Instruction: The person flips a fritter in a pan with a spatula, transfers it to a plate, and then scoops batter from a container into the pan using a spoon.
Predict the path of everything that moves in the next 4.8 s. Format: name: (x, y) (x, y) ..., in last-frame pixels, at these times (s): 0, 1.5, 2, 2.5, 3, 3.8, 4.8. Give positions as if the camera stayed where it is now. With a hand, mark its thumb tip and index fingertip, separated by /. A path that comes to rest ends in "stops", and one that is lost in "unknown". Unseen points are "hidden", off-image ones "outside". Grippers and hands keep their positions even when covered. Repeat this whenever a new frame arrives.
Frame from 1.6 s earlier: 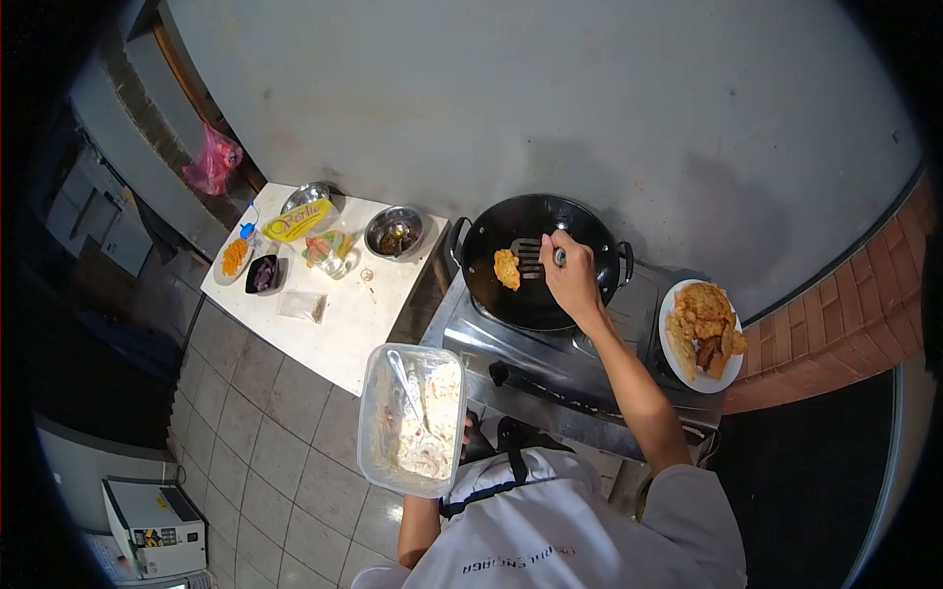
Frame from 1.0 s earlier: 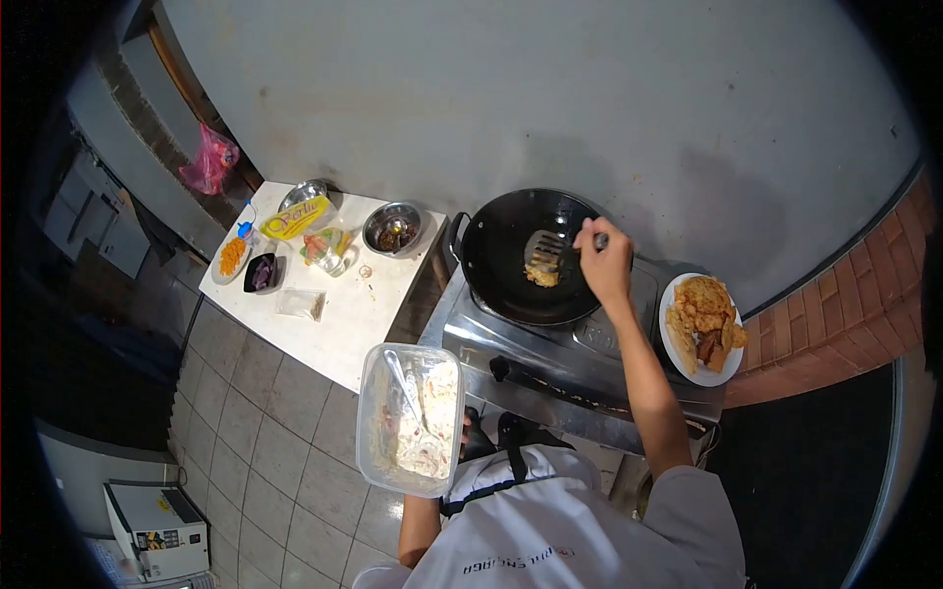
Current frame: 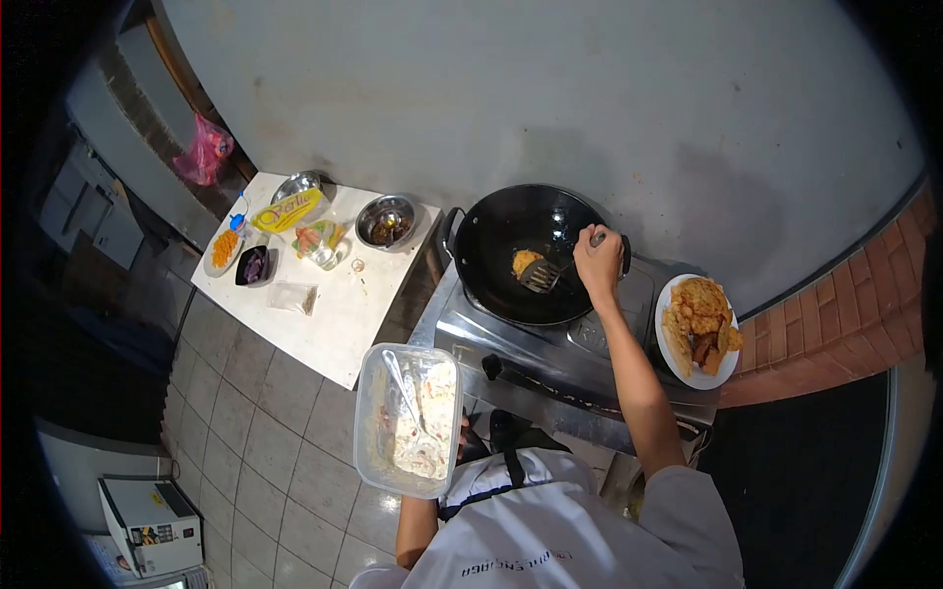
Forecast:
slotted metal spatula: (560, 267) (564, 258) (568, 263) (564, 263) (573, 264) (580, 265) (575, 258)
clear plastic batter container with spoon: (408, 420) (416, 414) (420, 413) (424, 410) (426, 400) (429, 391) hidden
left hand: (379, 412)/(434, 390) (388, 408)/(441, 380) (390, 403)/(456, 382) (395, 399)/(456, 378) (396, 388)/(457, 370) (399, 375)/(463, 359) unknown

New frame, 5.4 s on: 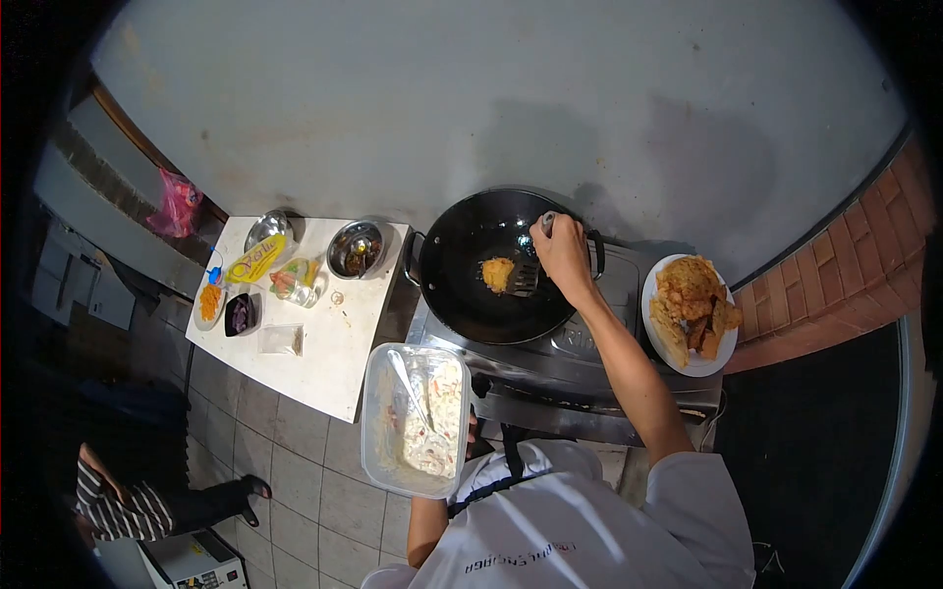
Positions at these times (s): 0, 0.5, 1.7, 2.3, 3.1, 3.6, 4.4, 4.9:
slotted metal spatula: (533, 265) (523, 258) (537, 271) (535, 271) (529, 267) (546, 253) (532, 259) (499, 256)
small round golden fritter: (498, 274) (498, 275) (497, 276) (495, 275) (495, 275) (500, 276) (483, 275) (466, 274)
right hand: (539, 220)/(548, 237) (533, 222)/(543, 236) (553, 227)/(555, 246) (550, 227)/(552, 244) (544, 231)/(546, 249) (562, 219)/(566, 237) (540, 219)/(545, 237) (507, 226)/(521, 239)

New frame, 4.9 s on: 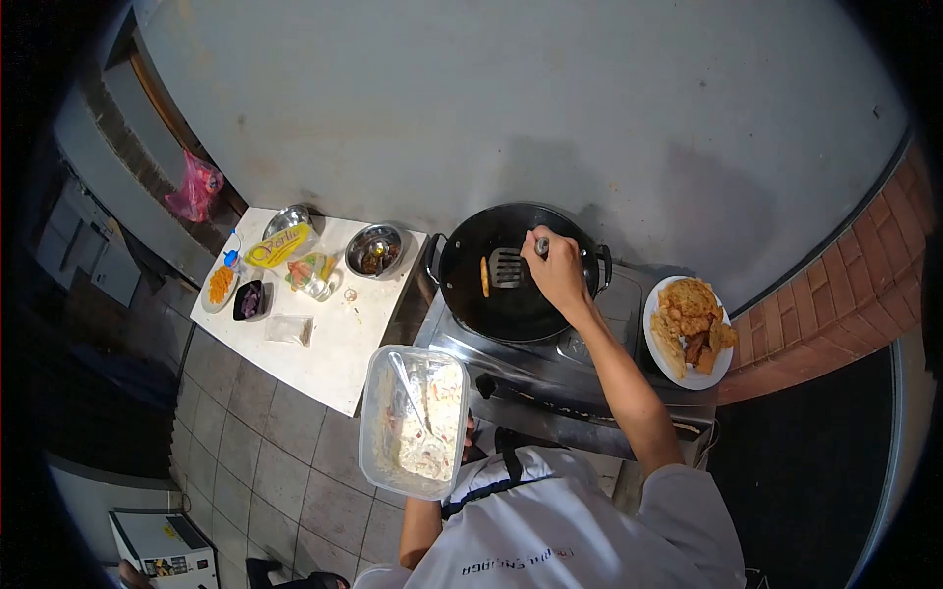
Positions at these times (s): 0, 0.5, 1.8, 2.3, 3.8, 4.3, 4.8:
slotted metal spatula: (517, 262) (558, 263) (552, 276) (536, 279) (445, 272) (431, 276) (442, 279)
clear plastic batter container with spoon: (414, 421) (410, 430) (392, 413) (315, 357) (279, 374) (282, 406) (274, 389)
small round golden fritter: (485, 277) (514, 286) (504, 282) (487, 275) (433, 266) (427, 274) (434, 271)
left hand: (386, 408)/(448, 389) (385, 422)/(439, 402) (368, 400)/(420, 384) (301, 347)/(344, 334) (263, 368)/(296, 346) (258, 404)/(293, 375) (253, 386)/(290, 360)
right hand: (526, 236)/(538, 248) (582, 232)/(581, 249) (580, 246)/(575, 264) (573, 251)/(567, 270) (451, 254)/(459, 258) (431, 260)/(439, 261) (444, 269)/(447, 271)

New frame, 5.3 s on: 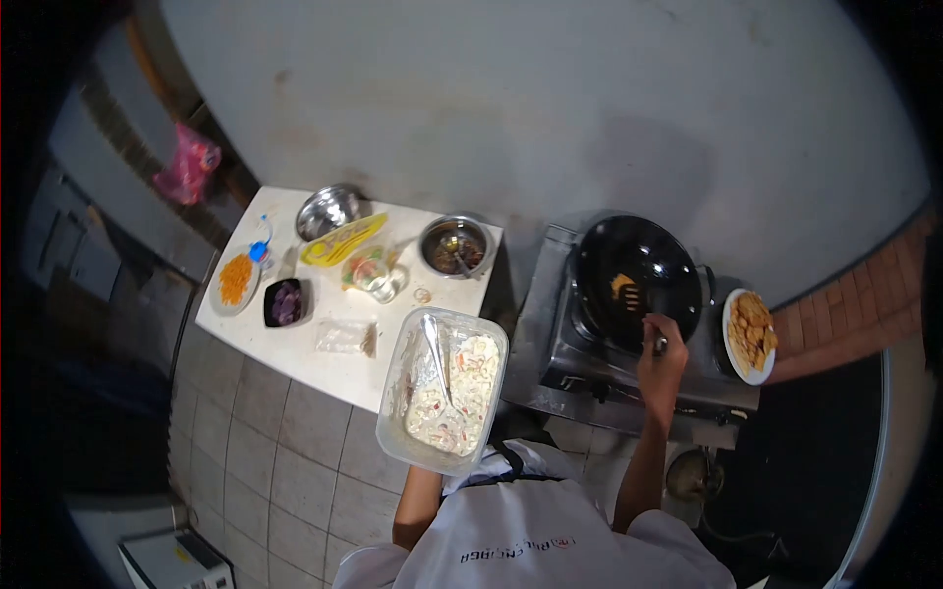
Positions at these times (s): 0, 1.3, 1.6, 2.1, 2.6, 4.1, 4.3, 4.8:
slotted metal spatula: (642, 312) (687, 306) (704, 299) (684, 301) (680, 285) (687, 304) (675, 307) (678, 292)
clear plastic batter container with spoon: (442, 390) (537, 374) (542, 397) (554, 432) (576, 431) (580, 436) (566, 440) (574, 441)
small round golden fritter: (625, 290) (657, 281) (659, 289) (646, 296) (640, 280) (654, 302) stops
left hand: (406, 364)/(472, 351) (509, 359)/(569, 353) (512, 383)/(570, 369) (526, 418)/(579, 398) (547, 417)/(597, 391) (551, 421)/(605, 403) (539, 426)/(590, 404) (546, 430)/(594, 404)
right hand: (651, 325)/(651, 319) (701, 340)/(701, 327) (712, 313)/(713, 307) (701, 283)/(701, 286) (695, 267)/(695, 269) (703, 286)/(702, 288) (696, 283)/(695, 287) (693, 278)/(692, 278)

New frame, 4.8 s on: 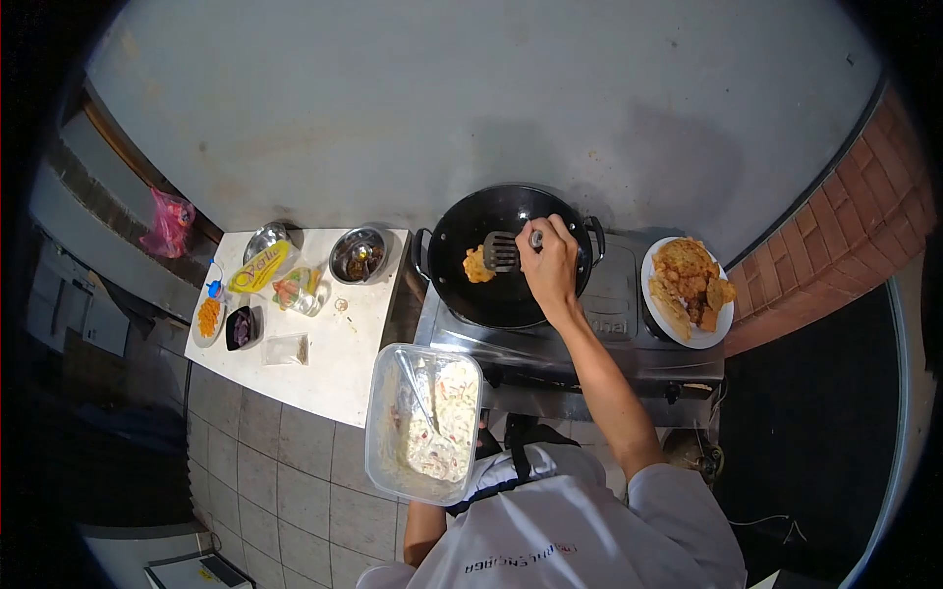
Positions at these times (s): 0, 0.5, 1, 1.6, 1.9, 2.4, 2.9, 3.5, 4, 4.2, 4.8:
slotted metal spatula: (511, 249) (544, 240) (528, 263) (540, 270) (542, 271) (564, 259) (565, 292) (580, 295) (562, 284) stops
clear plastic batter container with spoon: (423, 423) (421, 424) (422, 425) (426, 414) (430, 413) (432, 416) (434, 415) (452, 412) (470, 408) (481, 408) (479, 412)
small round golden fritter: (479, 264) (502, 268) (502, 268) (512, 272) (513, 271) (501, 254) stops
left hand: (389, 409)/(444, 384) (390, 413)/(443, 388) (388, 411)/(439, 385) (396, 400)/(448, 375) (397, 399)/(453, 374) (399, 399)/(457, 375) (401, 400)/(456, 377) (417, 393)/(479, 375) (440, 385)/(503, 374) (457, 387)/(514, 379) (458, 394)/(512, 383)
right hand: (526, 230)/(529, 230) (560, 231)/(561, 231) (550, 238)/(554, 245) (561, 259)/(570, 262) (561, 260)/(570, 261) (576, 290)/(572, 277) (601, 323)/(595, 312) (620, 325)/(615, 309) (696, 322)/(704, 304) (723, 309)/(745, 294) (712, 307)/(729, 293)

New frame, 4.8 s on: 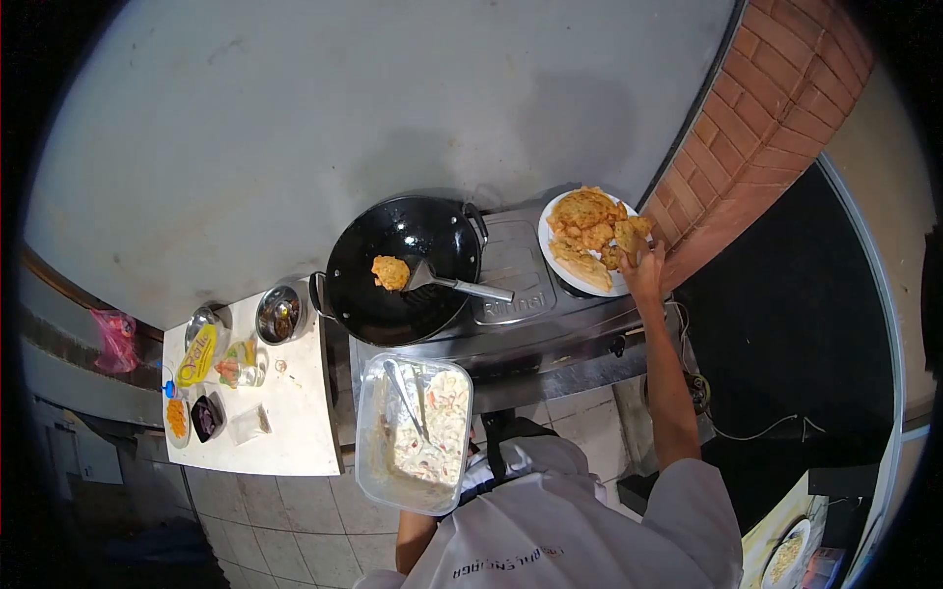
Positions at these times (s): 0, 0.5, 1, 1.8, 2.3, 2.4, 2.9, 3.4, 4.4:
slotted metal spatula: (457, 284) (457, 284) (457, 284) (457, 284) (457, 284) (457, 284) (457, 284) (452, 283) (391, 259)
clear plastic batter container with spoon: (414, 433) (413, 434) (411, 432) (408, 434) (406, 431) (405, 431) (379, 450) (308, 441) hidden
left hand: (389, 422)/(435, 397) (384, 424)/(432, 396) (382, 423)/(431, 396) (383, 424)/(433, 400) (386, 422)/(427, 398) (378, 421)/(418, 392) (342, 447)/(380, 412) (284, 434)/(321, 405) unknown
right hand: (624, 252)/(638, 232) (624, 249)/(634, 232) (652, 235)/(656, 234) (647, 257)/(644, 264) (655, 258)/(659, 256) (648, 260)/(656, 257) (634, 261)/(640, 261) (489, 302)/(496, 278) (403, 265)/(411, 254)

